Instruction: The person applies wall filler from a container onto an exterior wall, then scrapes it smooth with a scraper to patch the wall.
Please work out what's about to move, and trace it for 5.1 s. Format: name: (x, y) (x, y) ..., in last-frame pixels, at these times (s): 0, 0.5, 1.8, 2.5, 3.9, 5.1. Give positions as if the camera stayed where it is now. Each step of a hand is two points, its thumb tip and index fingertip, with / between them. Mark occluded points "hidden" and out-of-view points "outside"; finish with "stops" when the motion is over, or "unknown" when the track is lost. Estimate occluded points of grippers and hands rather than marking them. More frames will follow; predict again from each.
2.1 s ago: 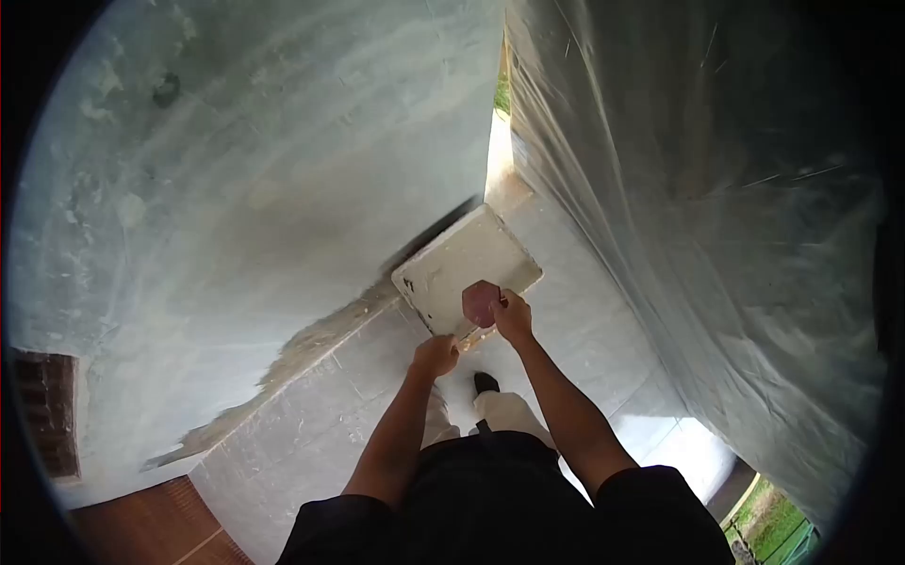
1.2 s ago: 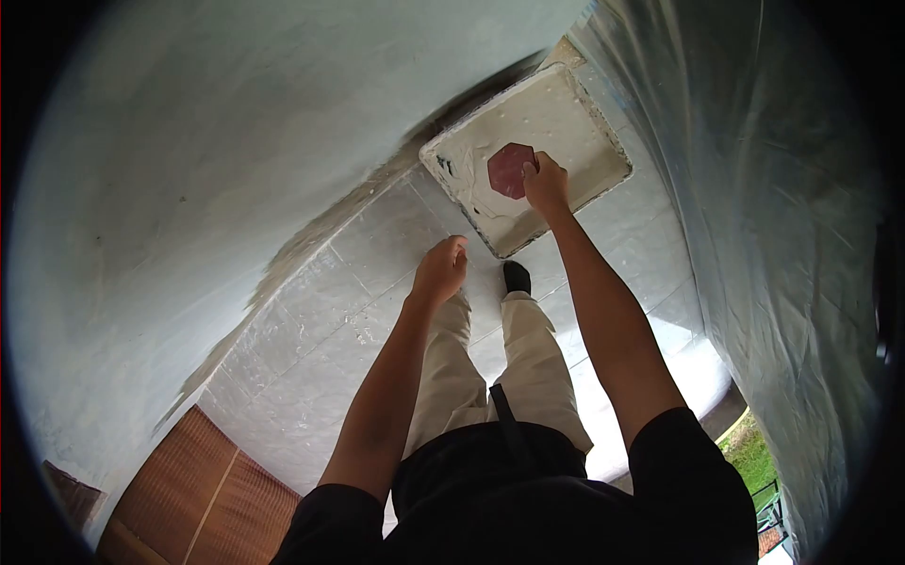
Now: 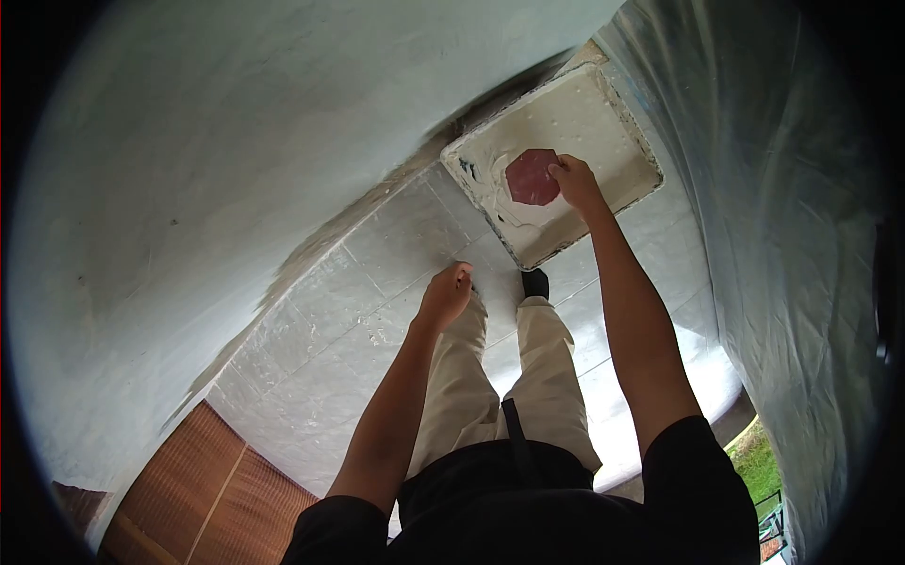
red plastic scraper: (532, 177) (559, 158) hidden hidden hidden hidden
left hand: (466, 275)/(469, 267) (480, 247)/(484, 233) unknown
right hand: (548, 166)/(546, 167) (588, 159)/(582, 157) unknown

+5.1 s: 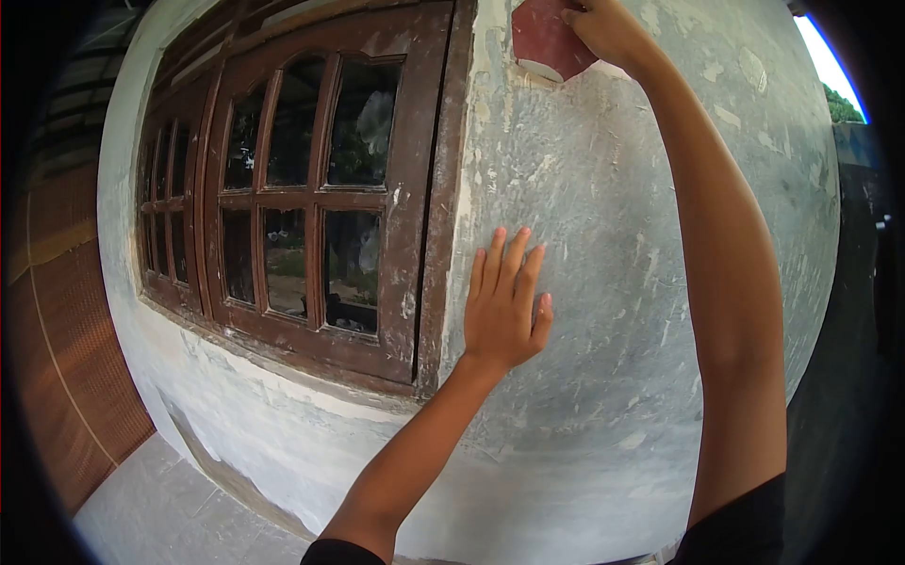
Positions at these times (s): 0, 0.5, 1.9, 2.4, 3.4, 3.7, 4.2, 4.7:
red plastic scraper: (553, 37) (548, 39) (539, 32) (547, 33) (549, 30) (555, 16) (558, 41) (593, 23)
left hand: (542, 294)/(537, 247) (542, 300)/(536, 251) (541, 297)/(530, 249) (539, 295)/(525, 238) (518, 223)/(509, 165) (494, 168)/(467, 113) unknown
right hand: (569, 17)/(550, 1) (558, 20)/(539, 5) (553, 12)/outside (567, 14)/outside (563, 10)/outside (577, 1)/outside (571, 15)/(557, 2) (610, 9)/outside

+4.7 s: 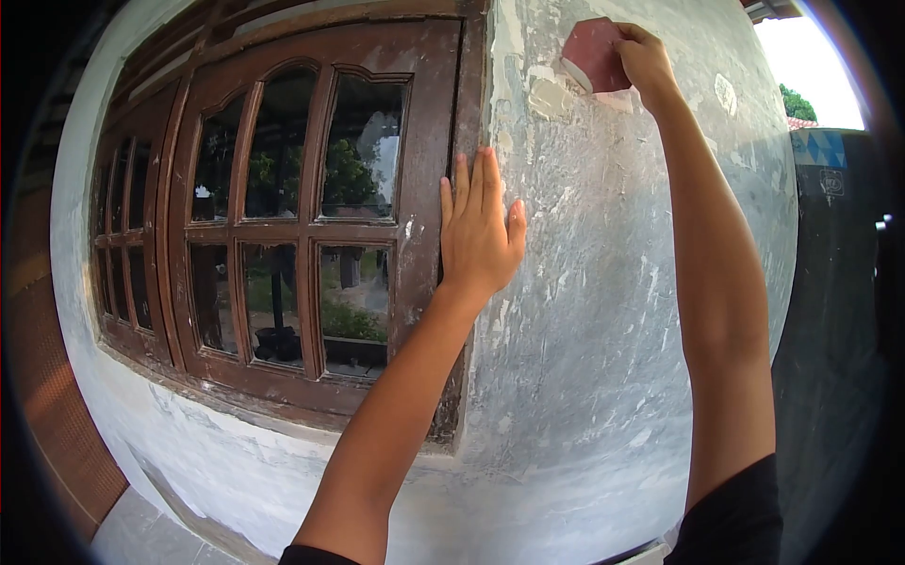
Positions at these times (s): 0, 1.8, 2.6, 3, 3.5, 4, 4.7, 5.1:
red plastic scraper: (597, 55) (576, 69) (616, 77) (612, 72) (614, 108) (600, 124) (637, 127) (614, 134)
right hand: (617, 44)/(610, 32) (595, 45)/(579, 33) (633, 70)/(622, 58) (643, 80)/(641, 69) (616, 152)/(619, 145) (602, 164)/(599, 153) (645, 152)/(651, 142) (637, 141)/(653, 143)

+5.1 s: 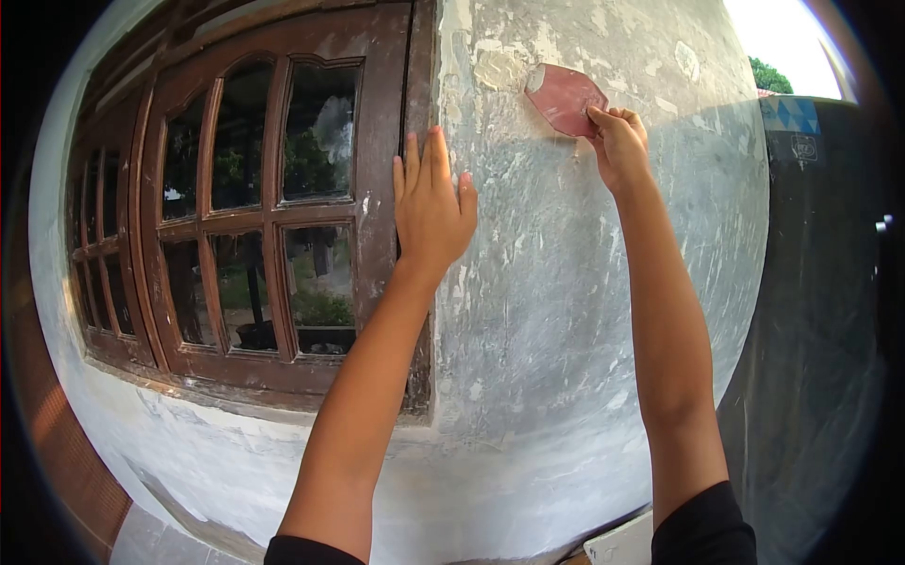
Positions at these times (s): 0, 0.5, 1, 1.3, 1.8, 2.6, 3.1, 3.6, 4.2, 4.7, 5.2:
red plastic scraper: (566, 100) (571, 122) (658, 298) (665, 431) (669, 516) (625, 550) (624, 550) (619, 547) (635, 538) (694, 423) (666, 294)
left hand: (463, 175)/(434, 128) (466, 179)/(445, 131) (611, 390)/(625, 371) (638, 487)/(649, 477) (622, 545)/(627, 536) outside outside outside outside/(599, 555) (639, 489)/(641, 466) (599, 398)/(609, 364)
right hand: (589, 105)/(607, 107) (592, 126)/(610, 131) (681, 306)/(680, 292) (683, 433)/(683, 428) (678, 517)/(677, 518) (632, 547)/(633, 547) (631, 547)/(632, 546) (628, 545)/(628, 545) (642, 539)/(642, 540) (701, 431)/(703, 426) (684, 307)/(686, 300)

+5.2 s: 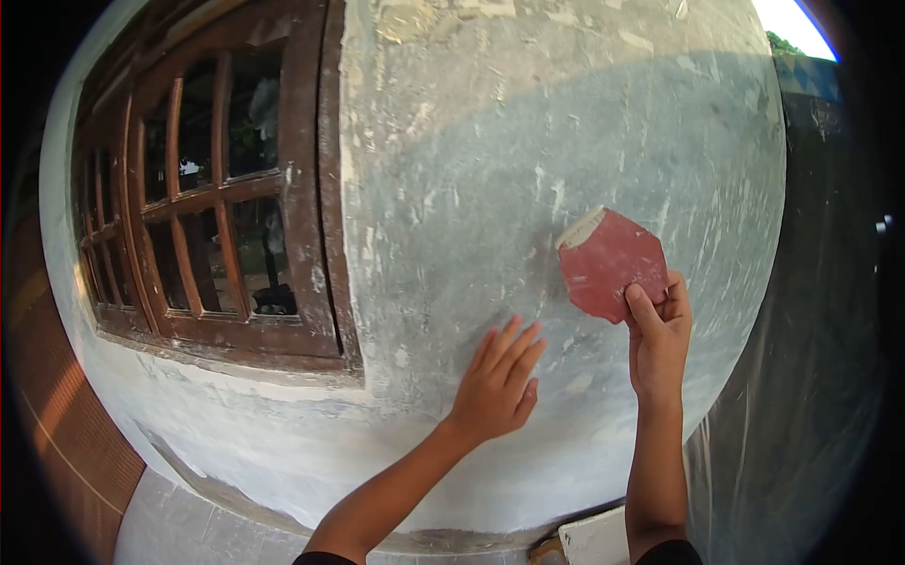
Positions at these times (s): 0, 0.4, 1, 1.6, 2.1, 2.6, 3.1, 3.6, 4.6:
red plastic scraper: (612, 264) (506, 60) (457, 30) (457, 59) (469, 54) (507, 68) (497, 28) (510, 42) outside
left hand: (532, 382)/(543, 343) (444, 216)/(446, 164) (433, 172)/(425, 118) (433, 173)/(426, 119) (420, 175)/(411, 123) (420, 175)/(411, 128) stops
right hand: (635, 284)/(643, 275) (529, 82)/(539, 75) (464, 73)/(447, 60) (468, 100)/(457, 87) (492, 55)/(490, 54) (528, 61)/(529, 67) (510, 56)/(496, 48) (517, 80)/(503, 68) outside

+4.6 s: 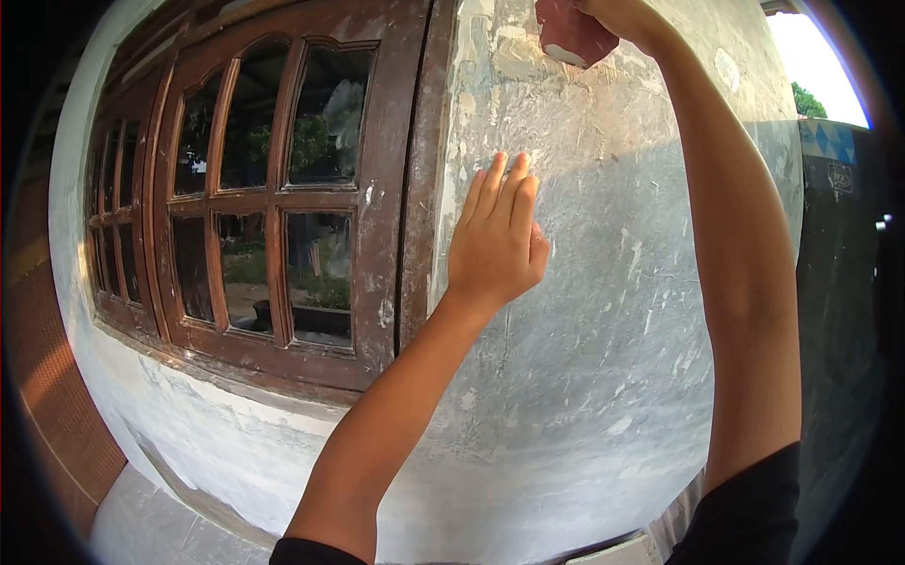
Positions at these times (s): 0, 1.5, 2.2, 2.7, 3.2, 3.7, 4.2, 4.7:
red plastic scraper: (575, 30) (607, 42) (589, 33) (578, 35) (610, 24) (612, 51) (697, 225) (690, 460)
right hand: (580, 6)/outside (619, 23)/(607, 2) (599, 14)/outside (596, 12)/outside (626, 11)/outside (636, 33)/(624, 16) (724, 212)/(717, 203) (706, 455)/(707, 451)

